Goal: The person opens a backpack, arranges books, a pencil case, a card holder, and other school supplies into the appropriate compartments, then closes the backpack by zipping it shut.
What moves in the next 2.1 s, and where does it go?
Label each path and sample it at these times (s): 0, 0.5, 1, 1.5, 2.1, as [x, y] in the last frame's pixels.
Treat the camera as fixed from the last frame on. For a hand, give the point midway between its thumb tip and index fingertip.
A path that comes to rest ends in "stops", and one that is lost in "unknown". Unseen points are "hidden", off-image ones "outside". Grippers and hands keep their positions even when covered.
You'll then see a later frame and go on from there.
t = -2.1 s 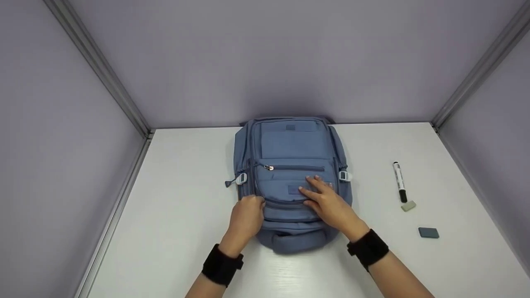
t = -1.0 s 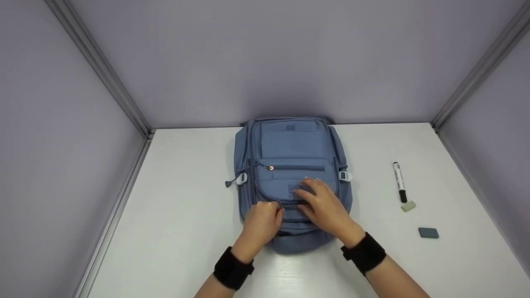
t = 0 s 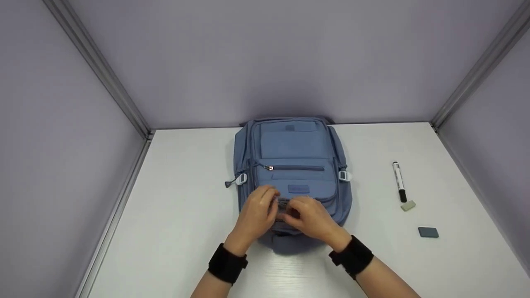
right hand: [286, 212] [292, 207] [311, 207] [329, 202] [345, 193]

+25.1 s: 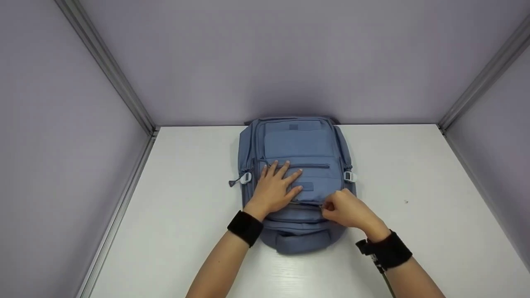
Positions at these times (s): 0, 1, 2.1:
right hand: [325, 211] [307, 210] [306, 199]

